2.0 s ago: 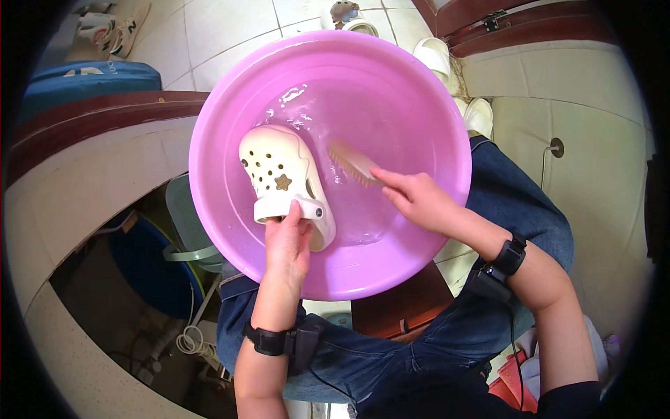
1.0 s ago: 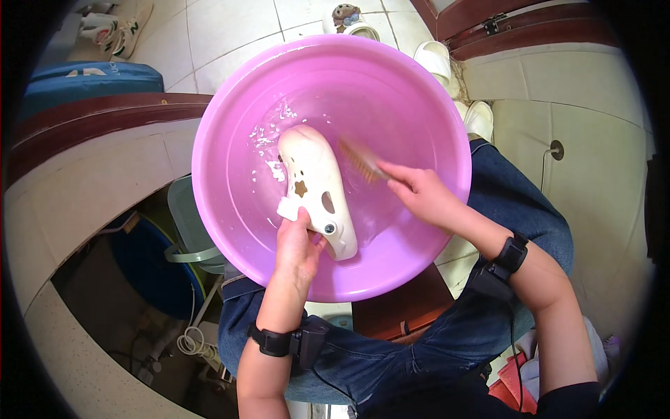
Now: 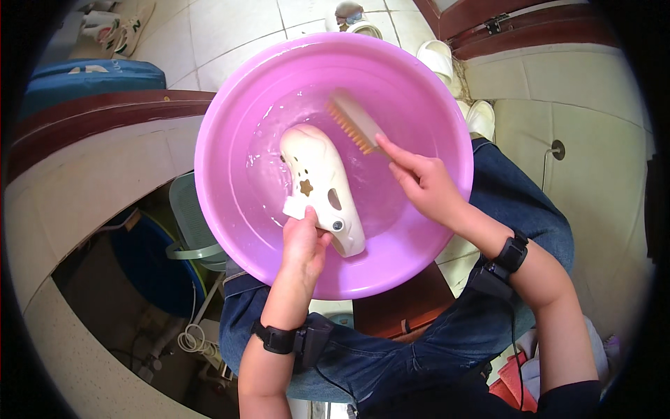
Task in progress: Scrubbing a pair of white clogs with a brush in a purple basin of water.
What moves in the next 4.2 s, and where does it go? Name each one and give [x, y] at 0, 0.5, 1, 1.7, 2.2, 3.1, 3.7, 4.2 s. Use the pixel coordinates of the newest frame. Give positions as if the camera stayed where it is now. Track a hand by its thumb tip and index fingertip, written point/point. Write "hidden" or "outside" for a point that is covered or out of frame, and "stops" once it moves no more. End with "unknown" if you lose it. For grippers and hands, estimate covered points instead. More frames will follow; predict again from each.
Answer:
white clog with star charm: [322, 190] [329, 190] [334, 193] [332, 191] [329, 191] [324, 188] [307, 188] [324, 190]
beige scrub brush with orange bristles: [373, 136] [352, 164] [355, 166] [392, 136] [360, 145] [384, 139] [358, 150] [365, 165]
left hand: [306, 205]/[312, 198] [310, 200]/[318, 192] [315, 204]/[321, 198] [314, 206]/[323, 201] [314, 205]/[316, 195] [307, 203]/[314, 198] [312, 194]/[285, 184] [344, 213]/[305, 182]
right hand: [399, 164]/[383, 132] [394, 195]/[360, 168] [394, 187]/[362, 163] [418, 162]/[393, 134] [391, 169]/[368, 144] [408, 162]/[390, 138] [393, 177]/[370, 143] [400, 180]/[376, 152]

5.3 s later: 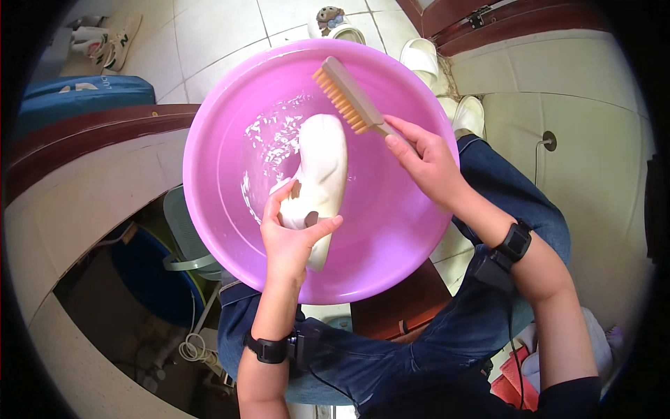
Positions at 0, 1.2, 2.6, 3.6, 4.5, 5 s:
white clog with star charm: [318, 183] [317, 169] [314, 171] [315, 170] [317, 170] [290, 196]
beige scrub brush with orange bristles: [370, 114] [378, 123] [372, 128] [373, 129] [377, 128] [357, 159]
left hand: [339, 220]/[298, 184] [345, 213]/[292, 179] [340, 215]/[291, 182] [342, 215]/[291, 183] [343, 217]/[292, 183] [314, 211]/[272, 197]
right hand: [388, 140]/[382, 125] [359, 137]/[378, 160] [350, 169]/[364, 171] [348, 181]/[362, 171] [358, 161]/[371, 171] [374, 180]/[371, 162]

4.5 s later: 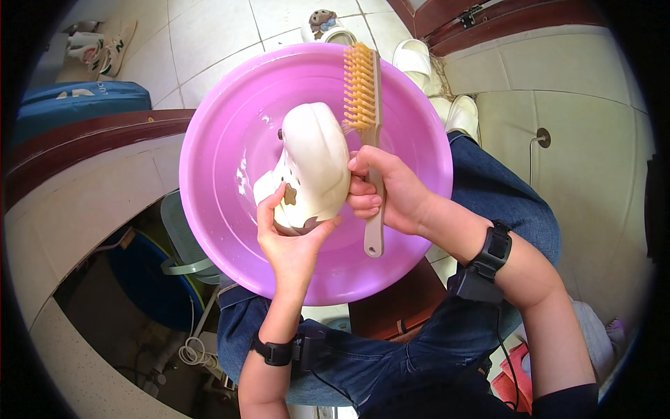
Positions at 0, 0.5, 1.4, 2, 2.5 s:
white clog with star charm: [311, 172] [286, 198] [304, 203] [303, 203] [309, 206]
beige scrub brush with orange bristles: [368, 130] [351, 161] [330, 159] [333, 148] [342, 142]
left hand: [338, 218]/[287, 185] [309, 213]/[268, 199] [322, 214]/[285, 198] [322, 217]/[286, 201] [324, 216]/[293, 202]
right hand: [350, 162]/[363, 172] [368, 181]/[365, 163] [373, 183]/[333, 159] [374, 173]/[339, 145] [375, 170]/[341, 145]

